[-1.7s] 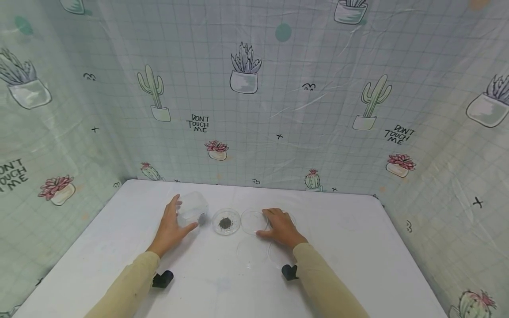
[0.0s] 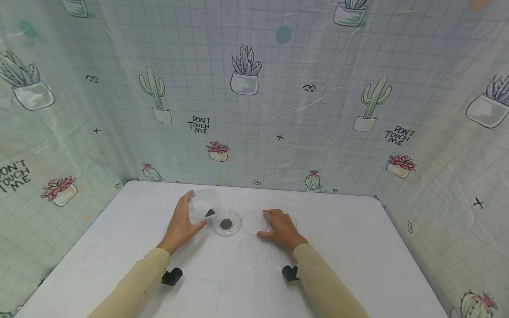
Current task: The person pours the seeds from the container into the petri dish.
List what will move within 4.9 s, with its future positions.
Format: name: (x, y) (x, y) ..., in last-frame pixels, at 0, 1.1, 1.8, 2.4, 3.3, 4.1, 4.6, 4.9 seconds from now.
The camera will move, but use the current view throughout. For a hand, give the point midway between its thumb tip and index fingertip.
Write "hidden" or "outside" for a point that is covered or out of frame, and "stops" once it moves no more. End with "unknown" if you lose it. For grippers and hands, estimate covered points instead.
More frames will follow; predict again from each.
clear plastic seed container: (204, 207) (217, 207) (224, 208) (229, 209) (236, 210) (242, 212) stops
left hand: (197, 207) (210, 207) (216, 207) (222, 207) (231, 207) (236, 207) (238, 208) (241, 207)

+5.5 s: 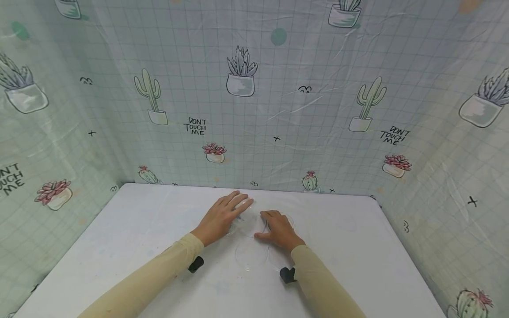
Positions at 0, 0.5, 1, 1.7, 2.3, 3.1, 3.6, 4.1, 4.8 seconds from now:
clear plastic seed container: (243, 214) (243, 214) (243, 215) (242, 213) (237, 211) (225, 209) (216, 208) (207, 209) (199, 211)
left hand: (241, 210) (241, 210) (242, 210) (240, 210) (231, 208) (217, 208) (207, 207) (199, 208) (191, 211)

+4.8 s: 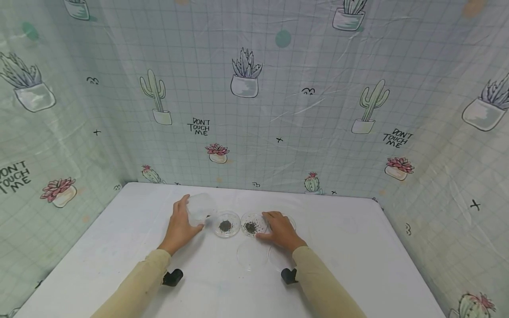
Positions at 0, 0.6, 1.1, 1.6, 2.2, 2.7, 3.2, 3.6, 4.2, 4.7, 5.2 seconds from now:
left hand: (193, 210) (190, 213) (192, 212) (201, 209) (213, 213) (224, 222) (233, 235) (238, 244) (243, 255) (240, 259) (245, 258)

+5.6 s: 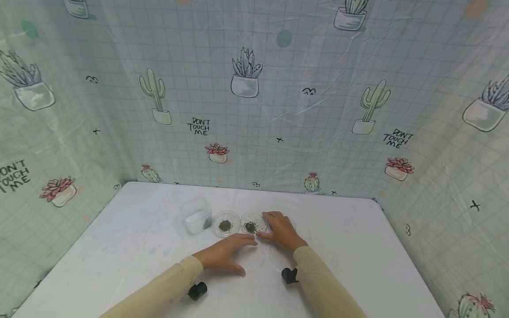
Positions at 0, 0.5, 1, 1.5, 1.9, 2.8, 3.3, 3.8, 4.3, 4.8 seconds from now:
clear round petri dish lid: (251, 256) (249, 257) (247, 254) (246, 245) (248, 239) (252, 231) (254, 229) stops
left hand: (249, 259) (250, 259) (248, 254) (248, 245) (249, 238) (253, 230) (256, 227) unknown
right hand: (257, 224) (257, 224) (258, 225) (259, 225) (263, 224) (273, 224) (275, 225) (277, 226) (281, 227) (287, 228)

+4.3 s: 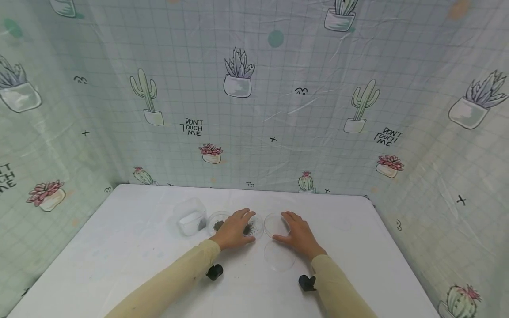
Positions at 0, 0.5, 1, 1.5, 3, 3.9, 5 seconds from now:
left hand: (253, 226) (255, 226) (254, 226) (253, 225) (231, 215) (213, 210) (190, 211)

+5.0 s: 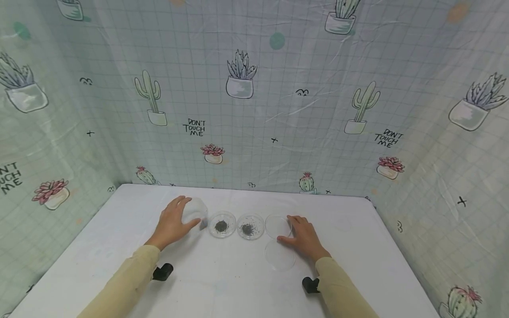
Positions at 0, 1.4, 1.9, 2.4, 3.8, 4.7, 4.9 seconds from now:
clear plastic seed container: (192, 216) (193, 214) (197, 210) (204, 207) (229, 207) (242, 209) (245, 210)
left hand: (192, 210) (185, 212) (189, 207) (198, 204) (223, 206) unknown

